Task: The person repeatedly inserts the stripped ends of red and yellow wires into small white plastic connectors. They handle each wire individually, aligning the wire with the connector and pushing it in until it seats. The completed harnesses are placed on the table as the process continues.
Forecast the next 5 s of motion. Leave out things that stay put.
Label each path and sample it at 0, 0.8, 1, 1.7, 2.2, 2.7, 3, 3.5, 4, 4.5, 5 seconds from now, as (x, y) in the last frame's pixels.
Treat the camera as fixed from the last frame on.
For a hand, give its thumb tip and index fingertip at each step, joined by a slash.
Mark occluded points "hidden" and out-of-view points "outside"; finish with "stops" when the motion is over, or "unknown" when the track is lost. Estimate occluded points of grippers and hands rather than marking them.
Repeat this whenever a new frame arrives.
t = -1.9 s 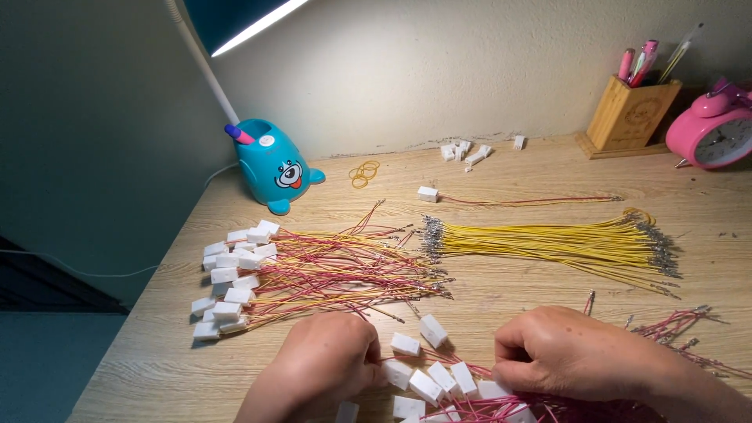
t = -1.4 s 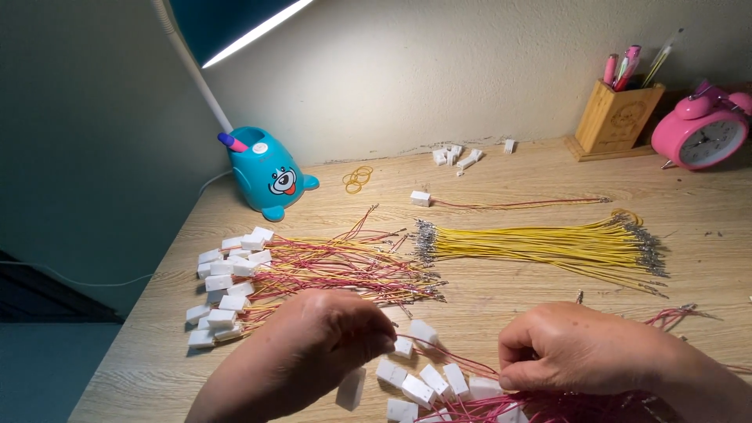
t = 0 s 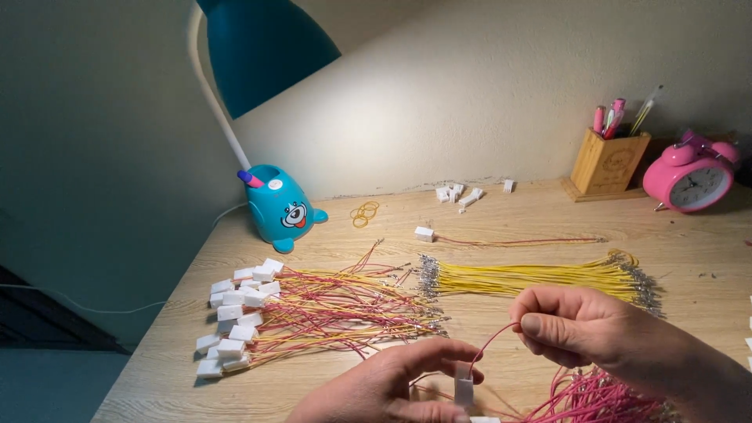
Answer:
white connector with red wire: (464, 385) (415, 261) (422, 278) (442, 282) (457, 289) (458, 293) (448, 302) (447, 308) (444, 300) (447, 294) (451, 306)
yellow wire: hidden hidden hidden hidden hidden hidden hidden (526, 275) (542, 256) (547, 295) (536, 297)
left hand: (456, 412)/(478, 361) (420, 267)/(423, 247) (424, 282)/(430, 265) (446, 289)/(444, 259) (460, 301)/(454, 271) (452, 291)/(453, 277) (445, 305)/(445, 283) (445, 308)/(445, 295) (442, 299)/(445, 284) (445, 294)/(448, 280) (445, 286)/(448, 298)
right hand: (522, 323)/(522, 337) (533, 315)/(532, 327) (556, 379)/(568, 391) (566, 288)/(555, 269) (475, 289)/(474, 298) (475, 291)/(468, 293) (485, 268)/(482, 271) (462, 266)/(465, 272) (481, 241)/(477, 242) (489, 282)/(495, 292) (480, 297)/(479, 295)

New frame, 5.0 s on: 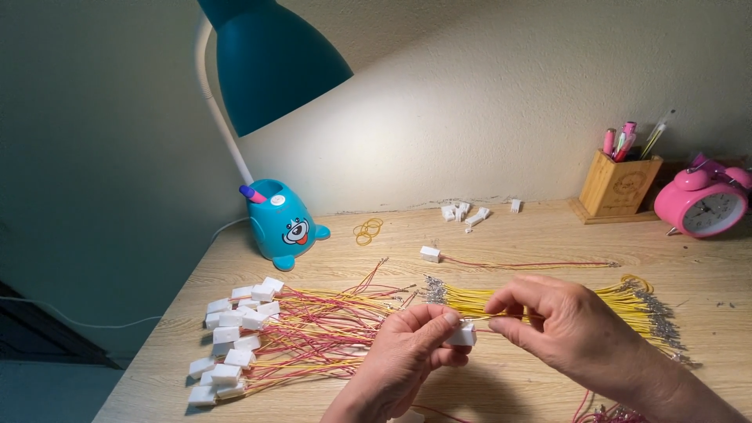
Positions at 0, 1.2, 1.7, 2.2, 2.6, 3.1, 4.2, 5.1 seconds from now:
white connector with red wire: (462, 334) (463, 325) (473, 328) (478, 328) (473, 322) (475, 328) (472, 326) (465, 319)
left hand: (456, 312)/(458, 324) (455, 329)/(461, 304) (463, 334)/(467, 309) (470, 335)/(472, 308) (464, 330)/(468, 304) (468, 338)/(471, 309) (462, 332)/(467, 306) (456, 325)/(463, 300)
right hand: (493, 325)/(491, 323) (517, 329)/(518, 338) (514, 330)/(518, 338) (501, 326)/(502, 334) (500, 324)/(501, 334) (502, 329)/(504, 339) (500, 328)/(503, 337) (493, 324)/(499, 333)

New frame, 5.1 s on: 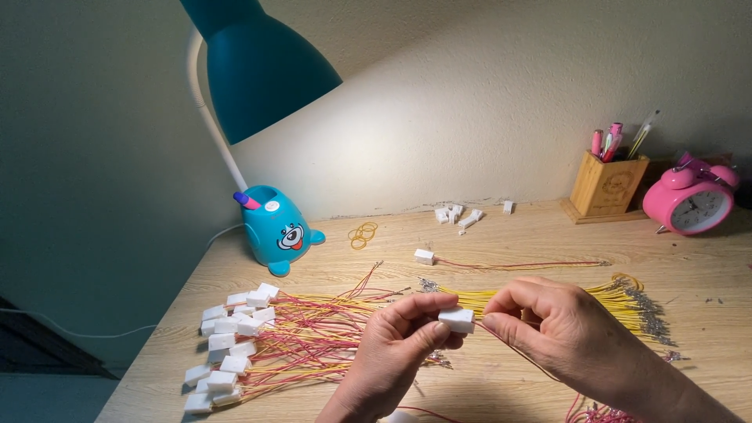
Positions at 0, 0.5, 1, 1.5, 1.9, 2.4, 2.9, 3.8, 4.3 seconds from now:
white connector with red wire: (457, 320) (463, 326) (463, 326) (456, 320) (462, 328) (417, 296) (253, 284) hidden hidden
yellow wire: (530, 328) (533, 333) (534, 333) (528, 325) (534, 335) (494, 320) (360, 305) hidden hidden
white connector with red wire: hidden hidden hidden hidden hidden (402, 419) (402, 419) outside outside
left hand: (448, 325)/(455, 301) (455, 330)/(459, 311) (455, 331)/(460, 312) (448, 324)/(455, 304) (456, 330)/(462, 314) (408, 302)/(419, 284) (244, 288)/(259, 270) (353, 343)/(357, 330) (412, 403)/(411, 381)
right hand: (485, 324)/(492, 333) (486, 325)/(491, 338) (482, 325)/(481, 336) (481, 323)/(485, 336) (488, 334)/(497, 346) (497, 324)/(498, 347) (460, 323)/(457, 341) (437, 418)/(451, 417) (482, 405)/(475, 407)

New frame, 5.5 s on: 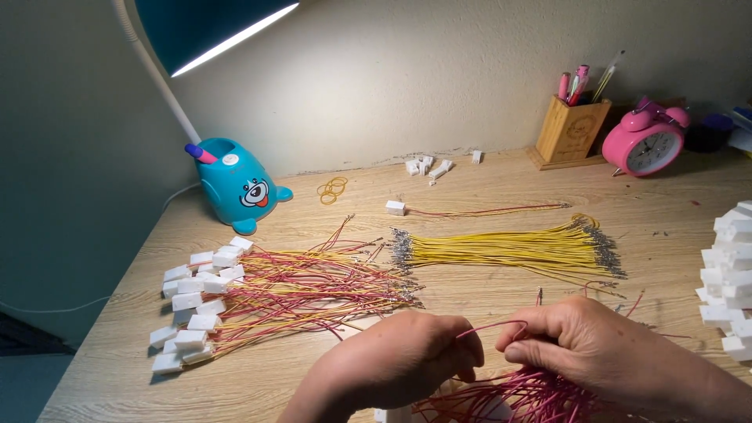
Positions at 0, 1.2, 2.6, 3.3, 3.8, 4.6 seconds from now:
white connector with red wire: (405, 382) (393, 386) (445, 349) (450, 353) (464, 369) (419, 340)
bundle of red wires with white connectors: (523, 397) (504, 392) (515, 401) (532, 398) (536, 413) (529, 345)
left hand: (467, 361)/(473, 370) (425, 352)/(430, 353) (460, 302)/(454, 317) (477, 314)/(468, 327) (491, 338)/(487, 349) (454, 293)/(455, 292)
right hand: (503, 354)/(490, 368) (528, 373)/(512, 365) (512, 336)/(519, 330) (517, 310)/(512, 276) (542, 350)/(557, 343) (472, 327)/(465, 293)

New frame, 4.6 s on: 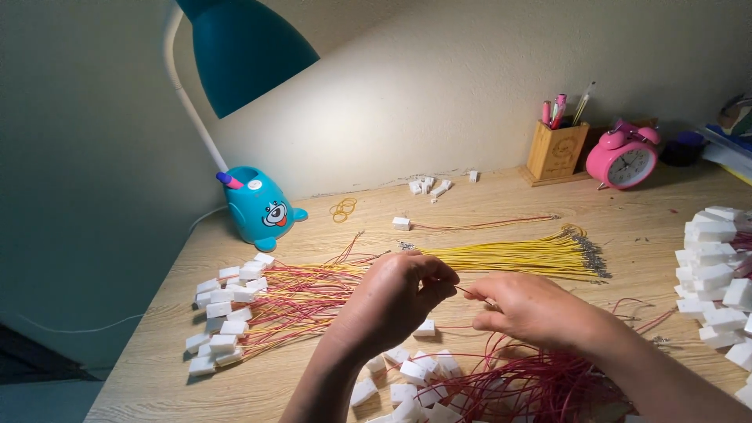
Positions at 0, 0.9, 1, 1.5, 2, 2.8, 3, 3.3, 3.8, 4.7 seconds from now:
white connector with red wire: (424, 328) (403, 281) (399, 282) (405, 250) (402, 249) (402, 254) (397, 255) (399, 259) (402, 261) (411, 254)
left hand: (453, 289)/(454, 289) (419, 268)/(421, 271) (425, 272)/(422, 273) (412, 256)/(406, 235) (406, 258)/(409, 234) (405, 257)/(399, 242) (400, 257)/(393, 246) (401, 263)/(396, 251) (405, 264)/(400, 252) (403, 253)/(413, 245)
right hand: (473, 325)/(465, 296) (561, 189)/(544, 199) (561, 195)/(543, 203) (544, 213)/(533, 224) (545, 216)/(534, 228) (441, 233)/(439, 234) (423, 247)/(427, 250) (426, 244)/(429, 251) (424, 244)/(428, 251) (448, 238)/(463, 258)

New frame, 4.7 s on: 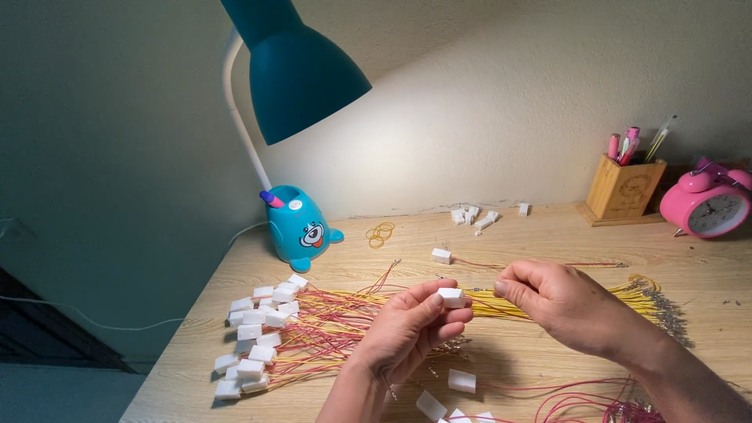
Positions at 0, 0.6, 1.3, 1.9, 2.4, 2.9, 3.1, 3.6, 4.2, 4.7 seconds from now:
white connector with red wire: (452, 297) (459, 299) (467, 303) (478, 302) (476, 301) (467, 293) (468, 296) (405, 259) (243, 302) (243, 312)
yellow wire: (558, 303) (557, 311) (560, 316) (560, 319) (559, 318) (553, 310) (553, 312) (492, 292) (349, 309) hidden
left hand: (443, 296)/(454, 286) (450, 304)/(459, 289) (456, 306)/(466, 289) (466, 305)/(476, 293) (467, 304)/(477, 295) (461, 296)/(469, 284) (461, 298)/(471, 287) (396, 265)/(411, 253) (232, 301)/(254, 297) (237, 314)/(255, 294)
right hand: (496, 285)/(511, 309) (497, 293)/(508, 308) (497, 300)/(509, 310) (496, 301)/(506, 310) (491, 299)/(503, 309) (494, 300)/(496, 308) (497, 298)/(501, 307) (495, 303)/(495, 325) (421, 317)/(437, 336) (461, 288)/(460, 296)

